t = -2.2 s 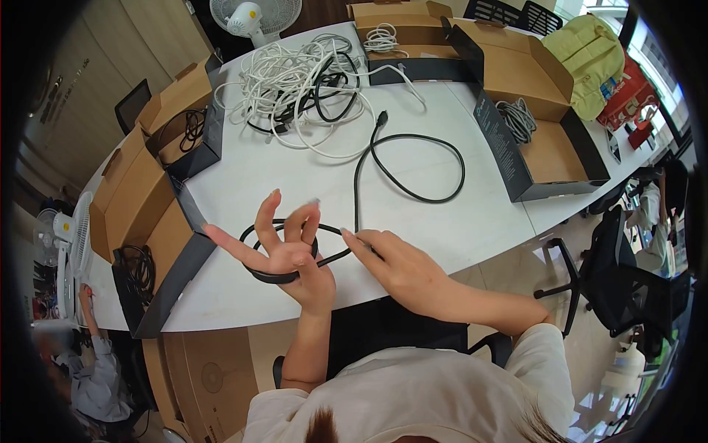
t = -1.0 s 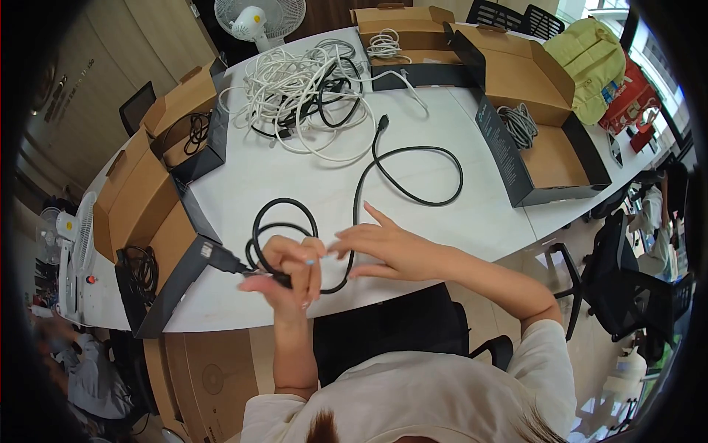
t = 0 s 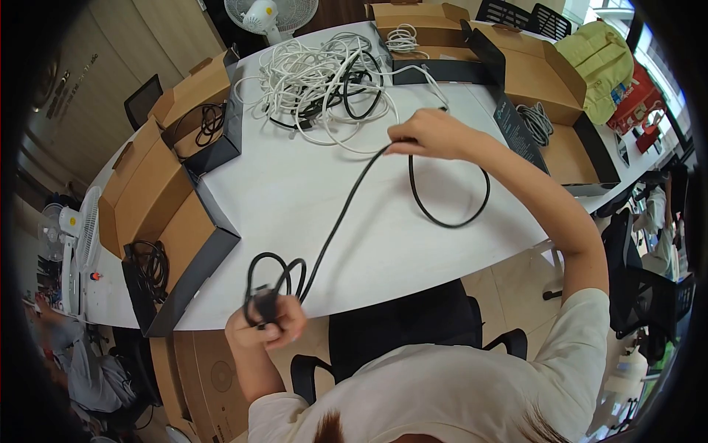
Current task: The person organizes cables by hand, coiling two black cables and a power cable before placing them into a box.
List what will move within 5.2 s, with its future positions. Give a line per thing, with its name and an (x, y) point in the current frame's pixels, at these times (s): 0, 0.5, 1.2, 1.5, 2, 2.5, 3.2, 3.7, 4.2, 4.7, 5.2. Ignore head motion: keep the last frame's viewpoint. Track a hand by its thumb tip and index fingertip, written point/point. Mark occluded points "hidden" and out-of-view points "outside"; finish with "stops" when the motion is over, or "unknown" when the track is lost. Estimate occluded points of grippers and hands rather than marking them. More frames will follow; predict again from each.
black HDMI cable: (337, 221) (303, 166) (352, 228) (361, 227) (292, 260) (236, 336) (332, 291) (268, 174) (274, 236) (301, 253) (364, 312)
left hand: (271, 330)/(292, 331) (300, 200)/(295, 182) (267, 240)/(283, 189) (288, 294)/(292, 218) (187, 291)/(177, 268) (133, 328)/(126, 315) (328, 385)/(325, 371) (291, 204)/(273, 217) (196, 239)/(227, 181) (193, 269)/(199, 251) (268, 387)/(269, 364)
right hand: (392, 154)/(407, 144) (395, 165)/(428, 158) (399, 225)/(407, 208) (399, 226)/(412, 207) (435, 179)/(445, 162) (485, 195)/(478, 206) (493, 56)/(482, 59) (631, 178)/(618, 172) (493, 342)/(480, 331) (480, 281)/(473, 273) (527, 223)/(524, 208)

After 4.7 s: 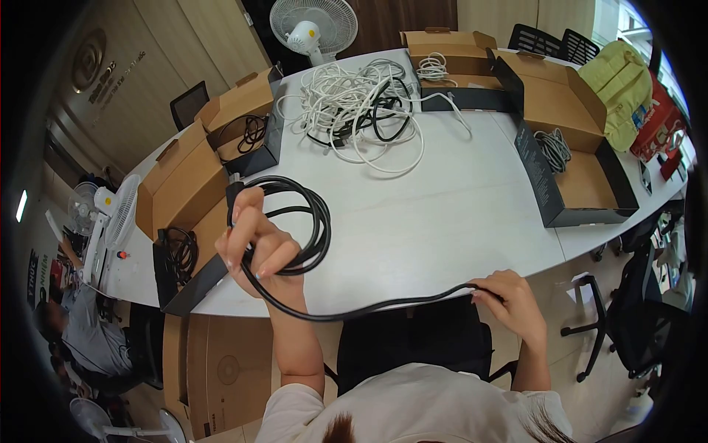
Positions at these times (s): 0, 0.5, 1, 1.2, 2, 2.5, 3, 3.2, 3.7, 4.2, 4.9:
black HDMI cable: (313, 238) (354, 289) (385, 297) (454, 326) (392, 239) (403, 233) (411, 231) (411, 236) (404, 254) (383, 246) (370, 240)
left hand: (224, 231)/(231, 220) (259, 328)/(265, 309) (327, 372)/(331, 363) (461, 375)/(460, 372) (335, 215)/(384, 220) (377, 270)/(385, 278) (398, 245)/(394, 226) (401, 249)/(376, 219) (382, 256)/(377, 239) (365, 245)/(363, 234) (354, 245)/(341, 223)
right hand: (480, 294)/(473, 286) (526, 237)/(520, 221) (460, 215)/(449, 207) (431, 175)/(430, 166) (476, 265)/(439, 259) (458, 240)/(439, 248) (469, 233)/(448, 235) (468, 234)/(447, 227) (455, 239)/(450, 213) (443, 232)/(443, 203) (429, 253)/(414, 224)

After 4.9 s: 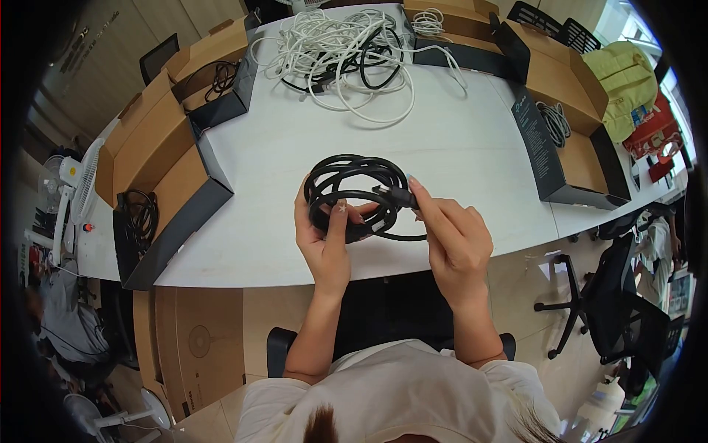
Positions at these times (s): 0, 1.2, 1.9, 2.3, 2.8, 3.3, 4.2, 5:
black HDMI cable: (357, 197) (387, 194) (387, 190) (381, 187) (274, 121) (213, 80) (223, 68) (224, 76)
left hand: (337, 202)/(320, 175) (369, 202)/(359, 175) (378, 201)/(365, 172) (374, 200)/(365, 177) (258, 135)/(278, 128) (206, 84)/(211, 82) (234, 71)/(220, 54) (342, 152)/(345, 139)
right hand: (430, 216)/(418, 179) (420, 189)/(423, 183) (446, 189)/(435, 152) (460, 190)/(437, 156) (500, 192)/(486, 172) (484, 189)/(475, 173) (476, 190)/(475, 177) (359, 77)/(365, 68)

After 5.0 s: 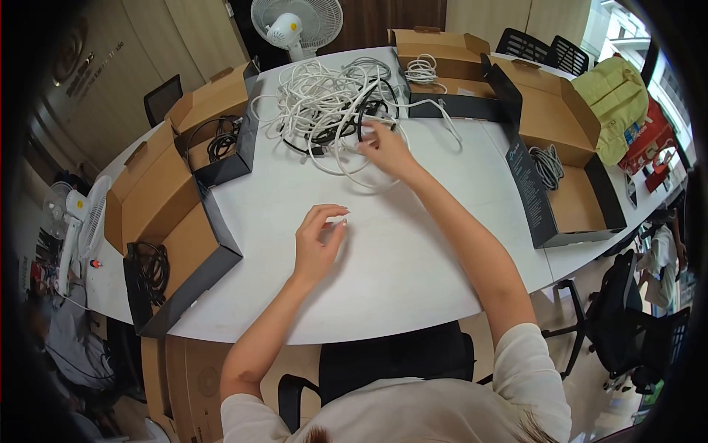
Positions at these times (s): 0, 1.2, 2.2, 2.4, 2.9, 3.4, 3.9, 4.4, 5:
black power cable: (371, 111) (385, 112) (422, 129) (426, 133) (401, 147) (414, 133) (403, 134) (437, 116) (405, 133)
thick white cable: (348, 150) (312, 178) (334, 185) (366, 154) (381, 65) (363, 56) (386, 30) (313, 91) (327, 94)
left hand: (343, 225)/(345, 213) (304, 204)/(289, 185) (327, 204)/(326, 179) (368, 159)/(372, 124) (363, 33)/(361, 19) (322, 6)/(334, 22) (324, 9)/(332, 31) (273, 72)/(271, 90) (321, 140)/(313, 99)
right hand: (356, 144)/(362, 133) (437, 79)/(425, 81) (507, 48)/(486, 46) (484, 57)/(470, 57) (404, 145)/(412, 144) (428, 90)/(421, 102) (414, 111)/(409, 120) (541, 56)/(520, 55) (426, 93)/(414, 84)

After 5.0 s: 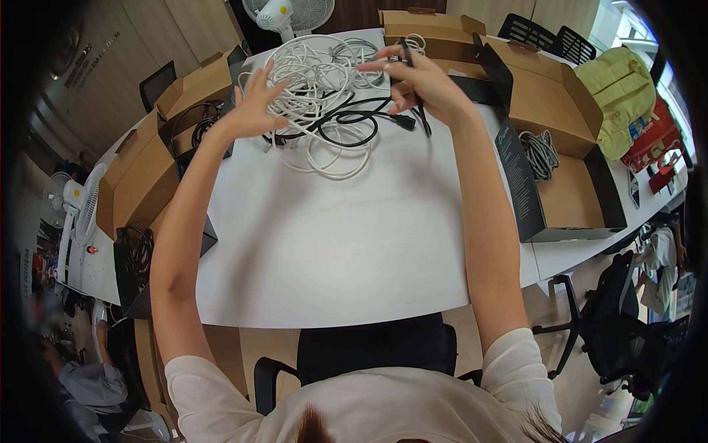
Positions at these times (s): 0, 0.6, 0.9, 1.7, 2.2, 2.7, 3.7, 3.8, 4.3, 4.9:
black power cable: (376, 113) (363, 118) (361, 88) (416, 58) (341, 115) (296, 182) (313, 176) (315, 175) (358, 165) (292, 146)
left hand: (288, 123)/(283, 82) (324, 164)/(285, 115) unknown
right hand: (389, 68)/(380, 60) (376, 136)/(368, 133) (370, 82)/(369, 75) (475, 6)/(464, 0) (349, 65)/(337, 59) (289, 130)/(289, 119) (368, 193)/(361, 188) (372, 189)/(365, 184) (470, 111)/(473, 102) (596, 118)/(588, 111)

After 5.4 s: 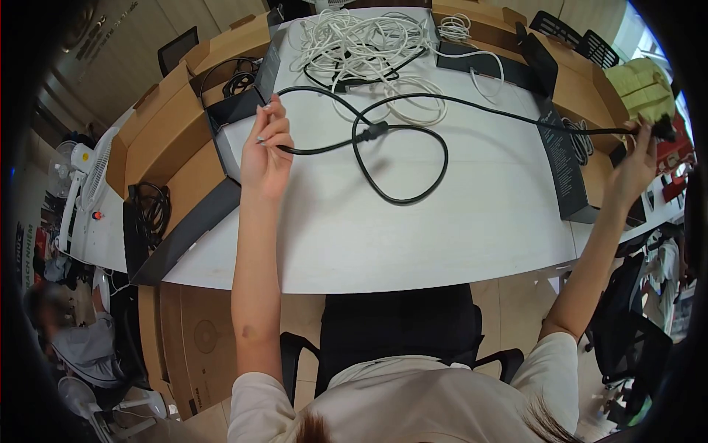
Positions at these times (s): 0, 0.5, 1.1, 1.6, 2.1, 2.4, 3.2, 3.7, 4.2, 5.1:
black power cable: (382, 127) (379, 144) (371, 124) (352, 159) (383, 171) (393, 211) (405, 206) (400, 151) (382, 154) (344, 157)
left hand: (257, 108)/(270, 97) (277, 110)/(280, 118) (307, 243)/(283, 148) (223, 92)/(210, 78) (366, 227)/(360, 238) (401, 369)/(374, 405) (284, 161)/(299, 240) (342, 108)/(352, 144) (302, 117)/(340, 111) (286, 104)/(233, 74)
right hand: (645, 124)/(639, 115) (378, 111)/(384, 126) (378, 107)/(380, 118) (375, 130)/(385, 128) (425, 72)/(425, 78) (397, 91)/(392, 104) (358, 145)/(353, 174) (398, 98)/(400, 118) (390, 101)/(384, 126) (386, 146)/(392, 143)

